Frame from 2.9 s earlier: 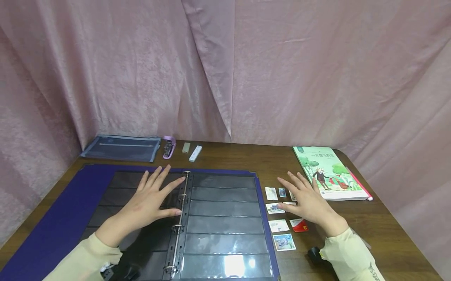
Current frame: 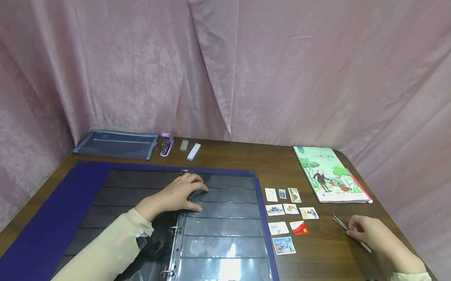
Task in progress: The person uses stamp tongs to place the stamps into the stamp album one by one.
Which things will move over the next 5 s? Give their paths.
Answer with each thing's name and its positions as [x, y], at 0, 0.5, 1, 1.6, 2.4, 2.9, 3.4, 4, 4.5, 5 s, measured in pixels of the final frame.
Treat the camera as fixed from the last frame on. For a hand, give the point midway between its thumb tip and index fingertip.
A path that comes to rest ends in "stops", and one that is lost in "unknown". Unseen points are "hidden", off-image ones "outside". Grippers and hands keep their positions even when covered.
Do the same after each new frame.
metal stamp tongs: [351, 232] [353, 233] [349, 221] [337, 212] [317, 202] [307, 193] [301, 191] [299, 190] [297, 189] [294, 189]
right hand: [345, 232] [347, 231] [344, 221] [333, 213] [312, 202] [303, 194] [297, 192] [295, 190] [293, 190] [291, 191]

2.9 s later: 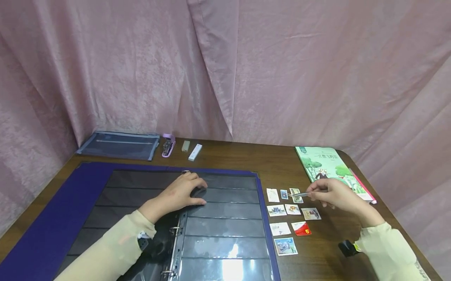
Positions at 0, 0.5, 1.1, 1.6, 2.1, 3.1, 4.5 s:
metal stamp tongs: [309, 194] [302, 191] [300, 190] [299, 190] [296, 190] [293, 192] [282, 180]
white stamp with a pale drawing: [273, 195] [273, 195] [273, 195] [273, 195] [273, 195] [269, 198] [256, 182]
right hand: [305, 194] [299, 192] [297, 190] [295, 190] [292, 191] [289, 194] [278, 180]

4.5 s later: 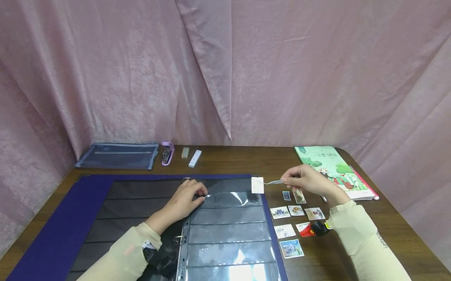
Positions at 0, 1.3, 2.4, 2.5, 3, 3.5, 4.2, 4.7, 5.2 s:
metal stamp tongs: [283, 181] [242, 179] [233, 188] [233, 189] [232, 189] [229, 184] [226, 186] [232, 180] [244, 177]
white stamp with a pale drawing: [257, 185] [218, 182] [211, 196] [211, 197] stops
right hand: [280, 181] [239, 179] [232, 187] [231, 188] [232, 190] [228, 183] [224, 185] [231, 180] [243, 178]

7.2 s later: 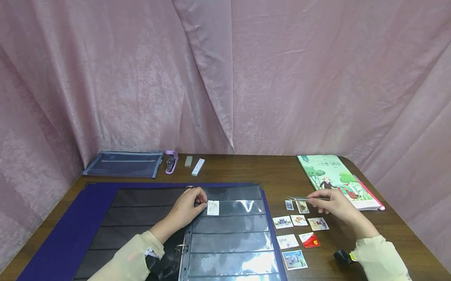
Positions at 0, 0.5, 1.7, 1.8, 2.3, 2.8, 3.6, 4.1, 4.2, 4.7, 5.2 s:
metal stamp tongs: [309, 199] [311, 202] [310, 203] [309, 202] [311, 200] [307, 194] [287, 187] [274, 184] [271, 184] [257, 184] [249, 187]
small blue stamp: [290, 205] [290, 205] [290, 204] [290, 203] [289, 203] [286, 197] [265, 192] [252, 190] [249, 190] [237, 190] [230, 192]
right hand: [305, 200] [307, 201] [307, 202] [307, 201] [307, 200] [304, 194] [283, 187] [270, 183] [267, 183] [254, 183] [246, 186]

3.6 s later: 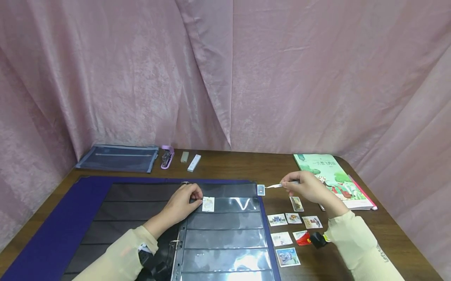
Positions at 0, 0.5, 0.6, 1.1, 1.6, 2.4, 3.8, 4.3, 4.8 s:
metal stamp tongs: [283, 185] [270, 182] [267, 182] [253, 182] [245, 184] [239, 190] [238, 193] [238, 190] [245, 185]
small blue stamp: [261, 190] [248, 188] [245, 187] [233, 187] [226, 190] [221, 198] [220, 204] stops
right hand: [279, 185] [266, 181] [263, 181] [251, 181] [242, 183] [237, 189] [235, 192] [237, 189] [244, 185]

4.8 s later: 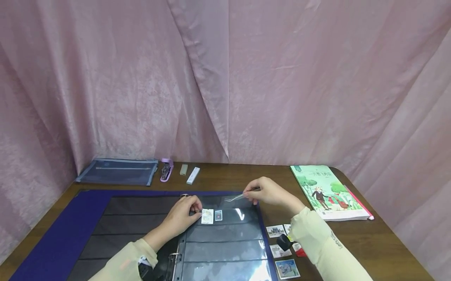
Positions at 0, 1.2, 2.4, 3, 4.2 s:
metal stamp tongs: [243, 195] [281, 193] [312, 207] [321, 211] [318, 210]
right hand: [242, 195] [279, 194] [309, 207] [318, 211] [313, 209]

